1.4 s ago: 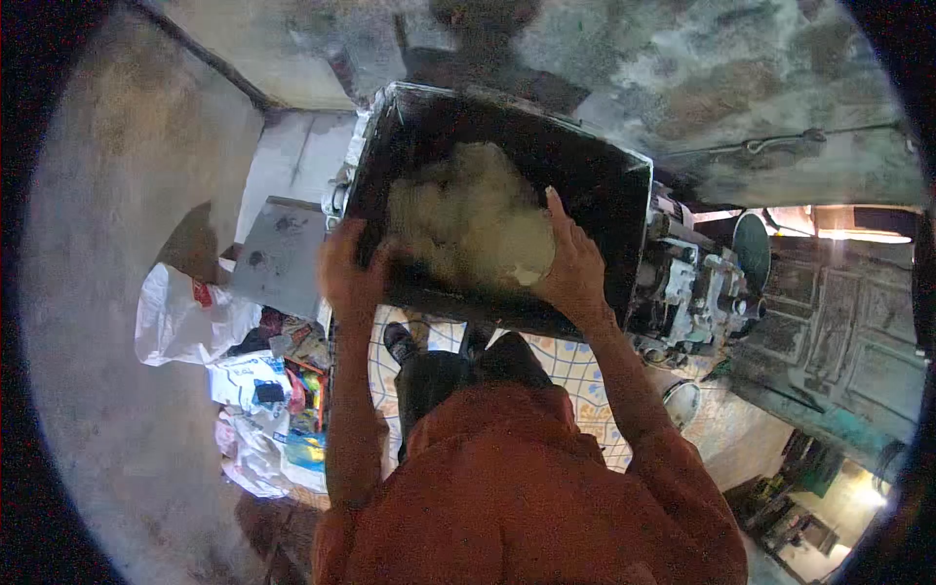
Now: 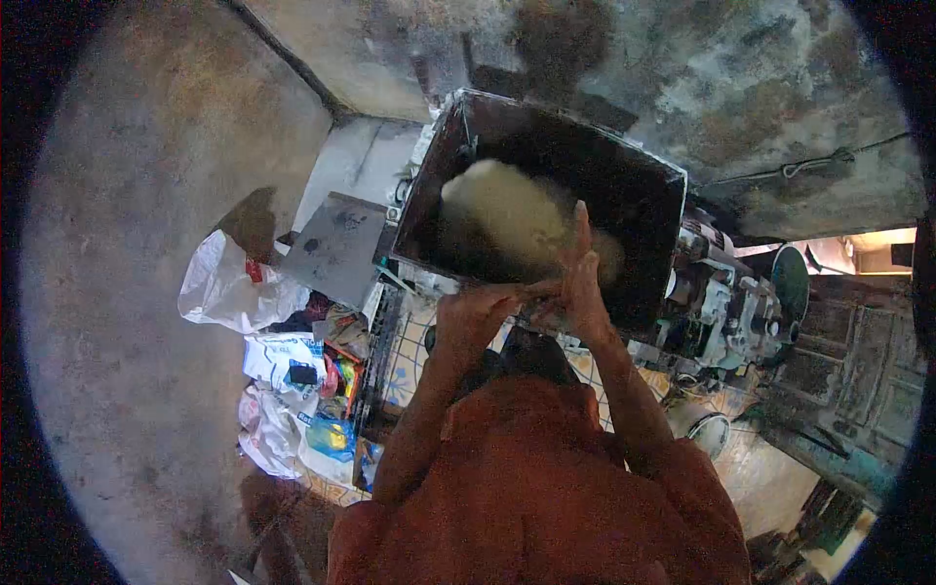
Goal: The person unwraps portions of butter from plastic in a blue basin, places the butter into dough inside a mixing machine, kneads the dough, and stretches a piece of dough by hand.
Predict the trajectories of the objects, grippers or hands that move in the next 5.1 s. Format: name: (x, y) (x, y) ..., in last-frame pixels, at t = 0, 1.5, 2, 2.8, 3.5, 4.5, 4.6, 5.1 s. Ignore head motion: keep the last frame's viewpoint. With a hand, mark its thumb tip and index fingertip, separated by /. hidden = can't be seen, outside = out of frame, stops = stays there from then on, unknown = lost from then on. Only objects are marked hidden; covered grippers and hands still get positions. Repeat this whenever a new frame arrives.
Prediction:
left hand: (516, 301)/(511, 290) (500, 272)/(510, 277) (471, 258)/(492, 246) (418, 235)/(401, 227) (412, 216)/(397, 215) stops
right hand: (594, 249)/(580, 211) (520, 289)/(521, 271) (537, 262)/(531, 251) (634, 252)/(633, 248) (590, 187)/(593, 171) (609, 242)/(618, 230) (602, 235)/(614, 218) (577, 215)/(609, 185)

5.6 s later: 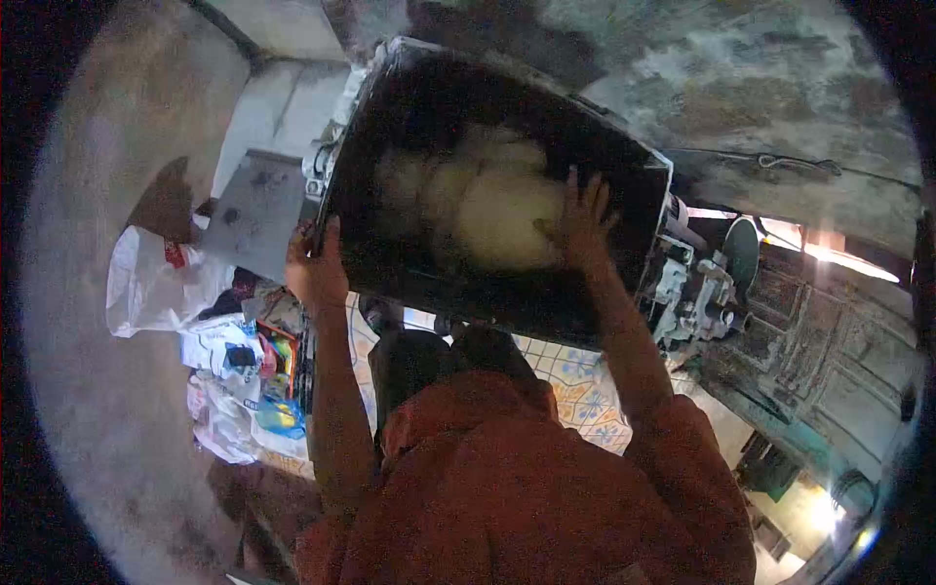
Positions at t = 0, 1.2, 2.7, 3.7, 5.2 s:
rounded yellow butter portion: hidden (469, 492) (446, 439) (440, 452) (453, 453)
left hand: (335, 224)/(316, 225) (327, 203)/(316, 175) (439, 477)/(442, 472) (439, 457)/(443, 453) (452, 453)/(456, 449)
right hand: (535, 226)/(575, 172) (443, 496)/(442, 492) (445, 436)/(445, 440) (419, 448)/(418, 447) (441, 453)/(441, 447)

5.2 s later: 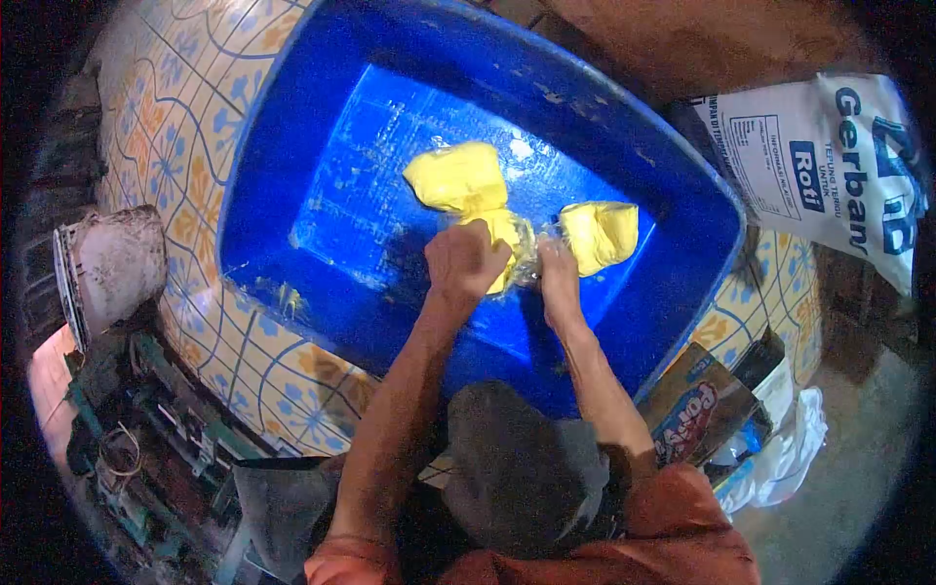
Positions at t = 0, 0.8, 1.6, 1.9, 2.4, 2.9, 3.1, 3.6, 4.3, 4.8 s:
rounded yellow butter portion: (500, 246) (493, 255) (486, 260) (481, 259) (490, 286) (484, 295) (490, 287) stops
oblong yellow butter portion: (458, 177) (458, 177) (458, 177) (458, 177) (458, 177) (458, 177) (458, 177) (458, 177) (451, 180) (439, 176)
clear plastic wrapper: (524, 252) (535, 270) (537, 269) (514, 280) (521, 301) (511, 315) (497, 262) (476, 261) stops
clear plastic wrapper: (458, 177) (458, 177) (458, 177) (458, 177) (458, 177) (458, 177) (458, 177) (458, 177) (427, 184) (415, 182)
left hand: (502, 244)/(480, 246) (469, 249)/(448, 253) (395, 261)/(383, 248) (446, 258)/(434, 253) (416, 261)/(408, 263) (442, 269)/(437, 253) (433, 269)/(421, 257) (390, 246)/(382, 241) (405, 145)/(399, 145) (372, 195)/(367, 201)
right hand: (546, 240)/(534, 248) (566, 253)/(556, 253) (593, 261)/(584, 257) (533, 245)/(527, 216) (557, 261)/(566, 270) (491, 249)/(497, 239) (533, 196)/(541, 200) (553, 165)/(554, 161) (505, 203)/(504, 195) (491, 180)/(502, 169)

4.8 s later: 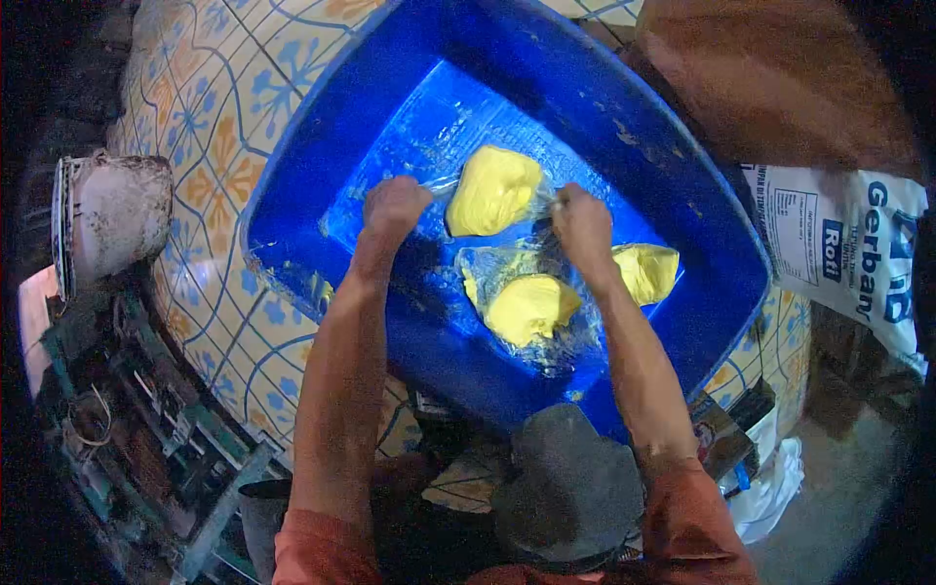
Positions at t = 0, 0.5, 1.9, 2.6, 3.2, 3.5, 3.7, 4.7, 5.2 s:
oblong yellow butter portion: (493, 190) (478, 196) (513, 185) (510, 182) (513, 185) (520, 182) (508, 185) (472, 193) (468, 198)
clear plastic wrapper: (493, 193) (452, 192) (529, 212) (545, 201) (538, 203) (534, 207) (523, 213) (508, 204) (492, 202)
small yellow butter scrap: hidden hidden hidden hidden hidden hidden hidden (576, 240) (504, 440)
left hand: (423, 195)/(413, 201) (390, 175)/(386, 154) (509, 198)/(486, 168) (522, 199)/(505, 195) (516, 212)/(527, 184) (513, 199)/(514, 185) (470, 191)/(467, 176) (419, 206)/(399, 199) (339, 478)/(145, 160)
right hand: (553, 205)/(563, 196) (506, 180)/(502, 163) (583, 176)/(575, 177) (571, 194)/(570, 198) (568, 207)/(582, 179) (554, 218)/(557, 183) (554, 218)/(559, 182) (580, 221)/(578, 224) (505, 457)/(492, 419)

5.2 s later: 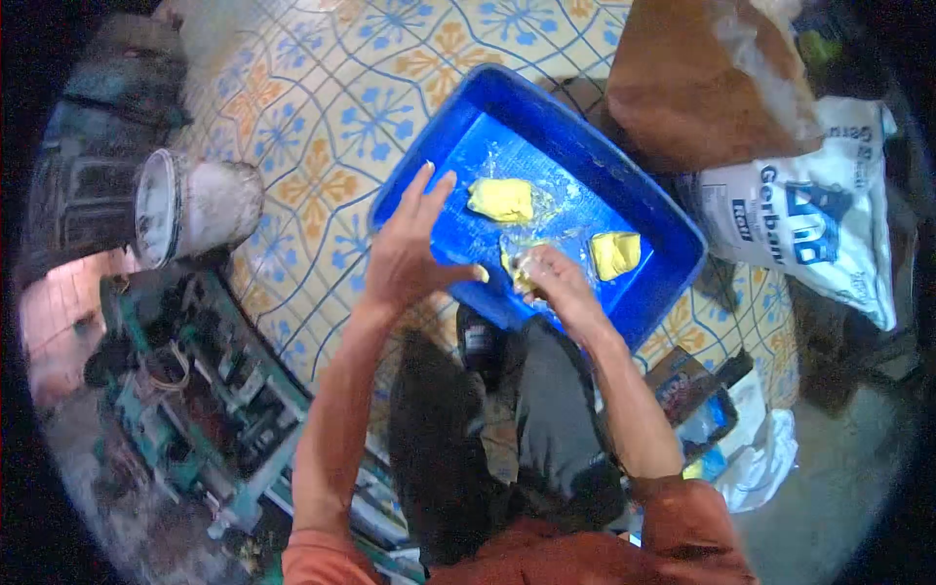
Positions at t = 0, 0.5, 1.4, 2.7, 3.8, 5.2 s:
small yellow butter scrap: (524, 268) outside outside outside outside outside
right hand: (524, 265)/(520, 267) outside unknown

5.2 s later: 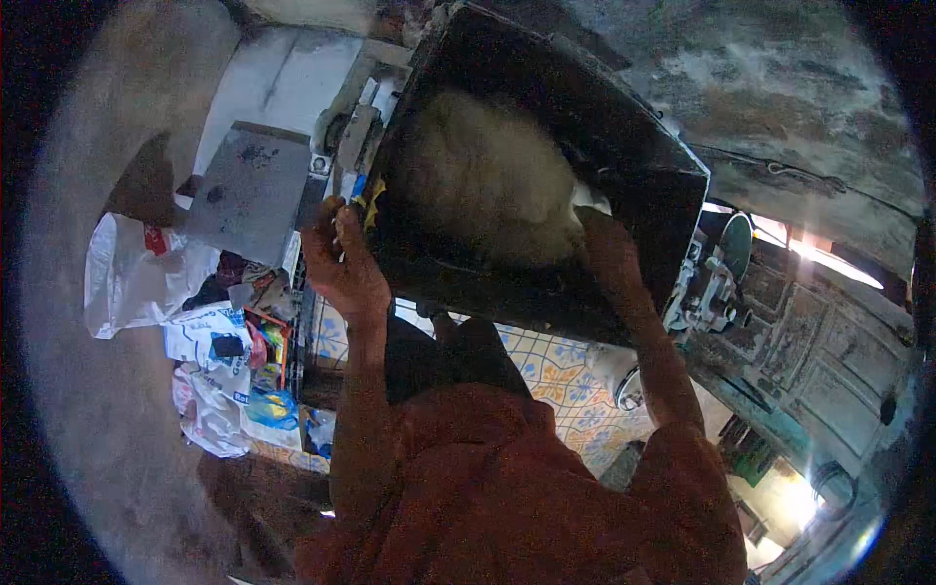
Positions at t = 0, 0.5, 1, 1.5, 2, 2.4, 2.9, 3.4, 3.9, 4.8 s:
large pale dough mass: (491, 181) (495, 205) (530, 212) (498, 199) (499, 194) (480, 193) (508, 200) stops
left hand: (346, 211)/(334, 200) (350, 210)/(336, 204) (325, 206)/(331, 202) (334, 199)/(325, 203) stops
right hand: (575, 234)/(581, 209) (615, 261)/(611, 244) (625, 258)/(621, 242) (592, 224)/(596, 207) (572, 215)/(587, 193) (473, 211)/(490, 181) (633, 236)/(629, 221) (653, 259)/(658, 242) (621, 208)/(625, 189) (584, 270)/(582, 251)

